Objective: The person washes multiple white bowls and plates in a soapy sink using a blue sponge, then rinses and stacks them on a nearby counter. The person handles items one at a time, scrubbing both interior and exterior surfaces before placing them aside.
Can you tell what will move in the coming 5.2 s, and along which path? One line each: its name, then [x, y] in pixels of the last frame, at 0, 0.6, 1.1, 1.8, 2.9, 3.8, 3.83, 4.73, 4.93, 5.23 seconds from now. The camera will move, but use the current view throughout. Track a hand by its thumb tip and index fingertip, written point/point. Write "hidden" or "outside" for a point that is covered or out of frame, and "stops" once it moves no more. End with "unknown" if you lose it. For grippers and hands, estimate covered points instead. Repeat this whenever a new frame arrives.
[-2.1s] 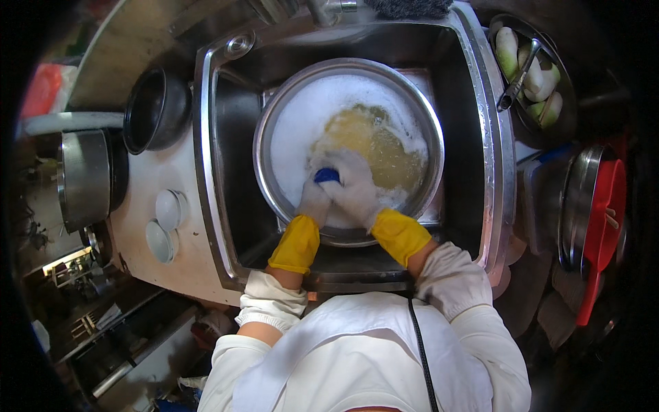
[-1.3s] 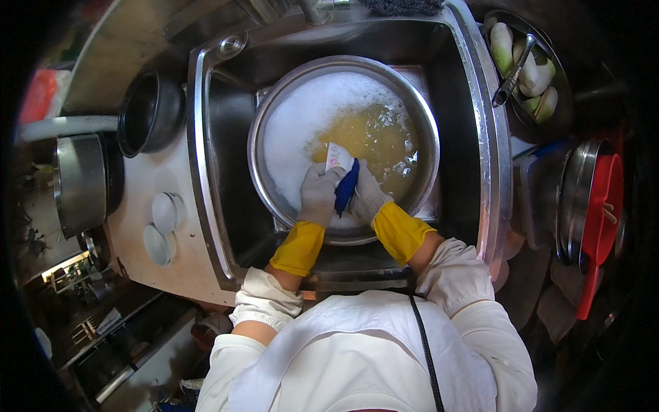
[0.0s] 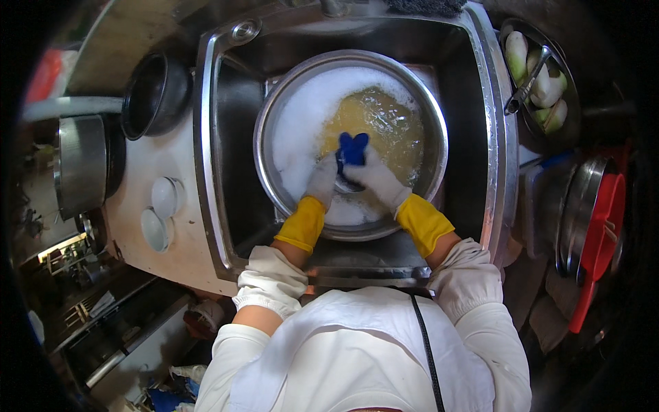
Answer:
blue sponge: [353, 149] [350, 152] [358, 170] [389, 144] [395, 150] [400, 167] [398, 166] [384, 144] [378, 144] [378, 149]
small white bowl with red markings: [348, 177] [347, 185] [346, 185] [341, 175] [165, 187] [162, 197] stops
left hand: [333, 155]/[340, 155] [336, 155]/[337, 163] [341, 174]/[344, 164] [331, 158]/[329, 160] [154, 198]/[154, 202] [343, 157]/[341, 154] [345, 157]/[342, 155] [354, 157]/[354, 149] [364, 166]/[364, 163] [358, 183]/[357, 172]
right hand: [349, 164]/[352, 146] [341, 171]/[345, 165] [347, 183]/[350, 181] [390, 143]/[388, 146] [393, 158]/[395, 153] [397, 178]/[403, 173] [395, 178]/[400, 171] [376, 145]/[383, 140] [370, 149]/[373, 142] [370, 150]/[376, 148]

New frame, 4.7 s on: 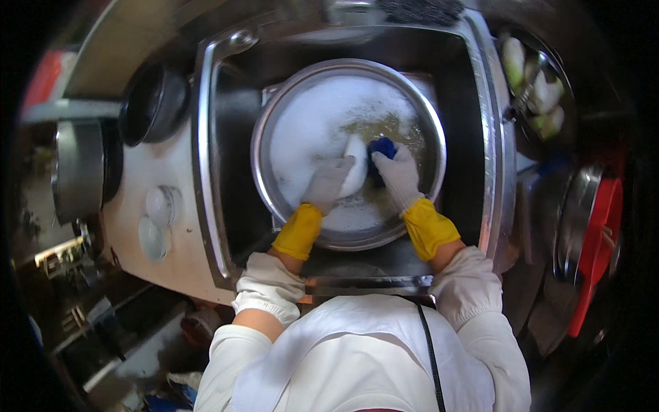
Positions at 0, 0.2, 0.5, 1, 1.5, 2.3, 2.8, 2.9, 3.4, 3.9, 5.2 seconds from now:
blue sponge: [381, 152] [374, 153] [375, 158] [388, 167] [387, 173] hidden hidden hidden hidden hidden [394, 173]
small white bowl with red markings: [158, 204] [158, 204] [158, 204] [158, 204] [158, 204] [167, 200] [135, 219] [139, 230] [148, 235] [125, 228] [123, 233]
stack of small white dishes: [165, 205] [165, 205] [165, 205] [165, 205] [165, 205] [172, 199] [140, 219] [143, 229] [154, 234] [129, 225] [127, 234]
stack of pale green saucers: [153, 238] [153, 238] [153, 238] [153, 238] [153, 238] [153, 238] [155, 236] [154, 240] [155, 241] [131, 224] [132, 235]
left hand: [352, 166]/[352, 158] [361, 175]/[361, 172] [356, 192]/[354, 181] [327, 171]/[323, 171] [327, 158]/[330, 150] [146, 244]/[149, 245] [166, 239]/[177, 233] [167, 239]/[176, 233] [164, 242]/[186, 233] [131, 228]/[141, 215] [308, 190]/[309, 182]
right hand: [373, 154]/[380, 149] [367, 158]/[371, 151] [367, 159]/[373, 156] [379, 176]/[382, 168] [386, 160]/[389, 130] [178, 190]/[192, 184] [151, 208]/[158, 205] [152, 220]/[160, 213] [155, 215]/[171, 213] [145, 222]/[150, 200] [361, 196]/[362, 194]

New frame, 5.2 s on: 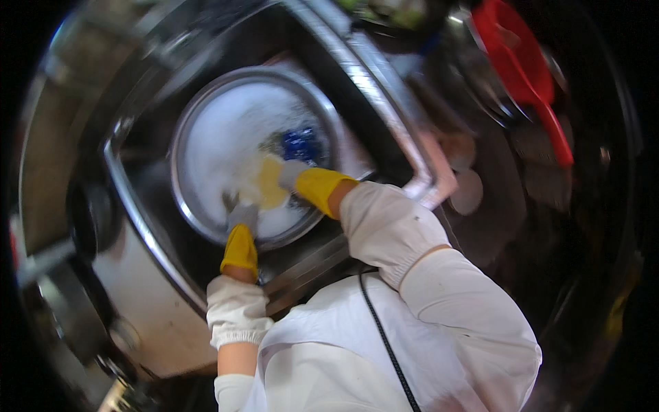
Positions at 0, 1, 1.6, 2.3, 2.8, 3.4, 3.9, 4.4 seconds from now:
stack of shallow white plates: hidden [438, 138] [438, 138] [434, 148] [429, 151] [477, 181] [506, 192] [250, 124]
left hand: [248, 209]/[246, 202] [420, 161]/[412, 143] [455, 152]/[444, 144] [431, 124]/[423, 117] [417, 138]/[410, 131] [490, 156]/[489, 153] [472, 191]/[484, 135] [211, 131]/[209, 103]
right hand: [285, 182]/[286, 180] [492, 164]/[485, 155] [465, 195]/[455, 191] [460, 157]/[447, 151] [452, 163]/[442, 158] [493, 192]/[486, 181] [523, 176]/[504, 161] [274, 89]/[252, 91]

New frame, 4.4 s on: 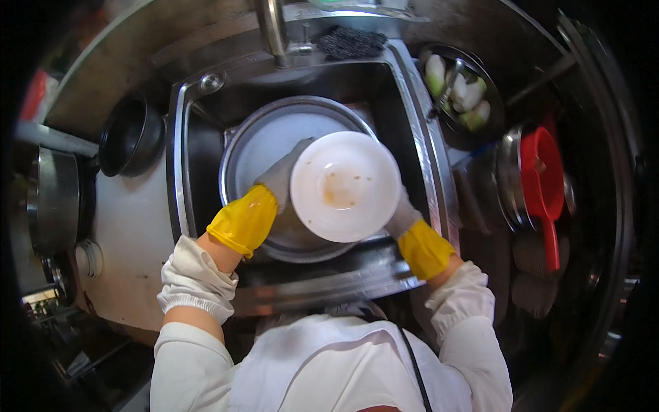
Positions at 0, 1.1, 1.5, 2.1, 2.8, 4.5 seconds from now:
blue sponge: hidden hidden [333, 187] [337, 179] [334, 139] [361, 178]
stack of shallow white plates: [345, 186] [295, 153] [300, 152] [303, 156] [295, 159] [328, 182]
left hand: [314, 174]/[322, 147] [266, 172]/[261, 164] [291, 214]/[288, 214] [275, 215]/[276, 214] [264, 194]/[270, 188] [549, 241]/[549, 230]
right hand: [381, 174]/[361, 162] [322, 170]/[325, 167] [308, 210]/[313, 205] [340, 156]/[336, 153] [319, 184]/[323, 167] [522, 274]/[527, 262]

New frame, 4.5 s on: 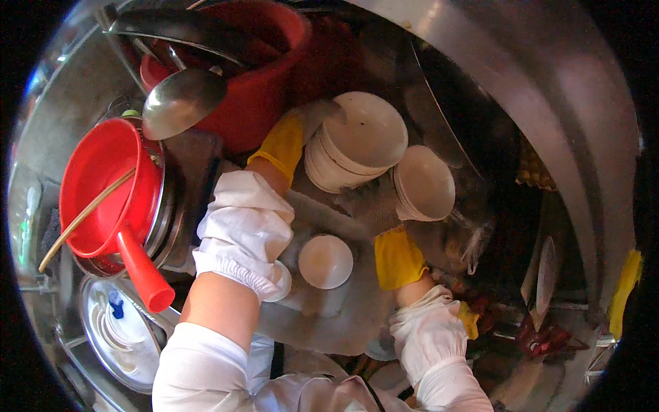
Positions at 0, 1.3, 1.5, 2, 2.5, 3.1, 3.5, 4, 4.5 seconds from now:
stack of white bowls: [358, 136] [374, 159] [373, 156] [368, 157] [357, 187] [363, 314] [237, 376] [134, 337] [148, 340]
left hand: [341, 117]/[334, 104] [344, 153]/[348, 112] [342, 151]/[341, 110] [337, 154]/[331, 112] [324, 193]/[299, 135] [326, 345]/[287, 287] [202, 406]/[147, 359] [132, 355]/[111, 331] [138, 354]/[124, 330]
right hand: [353, 194]/[344, 174] [388, 170]/[378, 165] [394, 167]/[380, 162] [397, 165]/[378, 160] [401, 183]/[375, 177] [415, 294]/[387, 279] [303, 340]/[267, 325] [142, 342]/[134, 320] [143, 325]/[145, 317]

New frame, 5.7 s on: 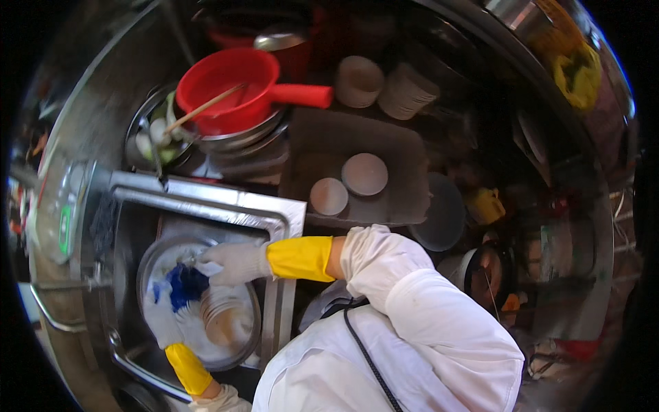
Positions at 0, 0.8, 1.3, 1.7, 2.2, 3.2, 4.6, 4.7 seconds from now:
blue sponge: [186, 284] hidden hidden [219, 272] [219, 272] [219, 272] [219, 272] hidden
stack of white bowls: [410, 90] [410, 90] [410, 90] [410, 90] [410, 90] [414, 87] [279, 250] [248, 284]
left hand: [172, 281]/[161, 277] [257, 231]/[240, 226] [267, 235]/[252, 229] [274, 249]/[261, 247] [365, 141]/[353, 138] [401, 87]/[394, 83] [268, 290]/[250, 288] [244, 319]/[230, 318]
right hand: [214, 283]/[200, 259] [456, 76]/[445, 77] [439, 64]/[445, 56] [429, 58]/[435, 50] [428, 82]/[429, 70] [431, 91]/[422, 91] [301, 232]/[286, 209] [263, 269]/[247, 248]

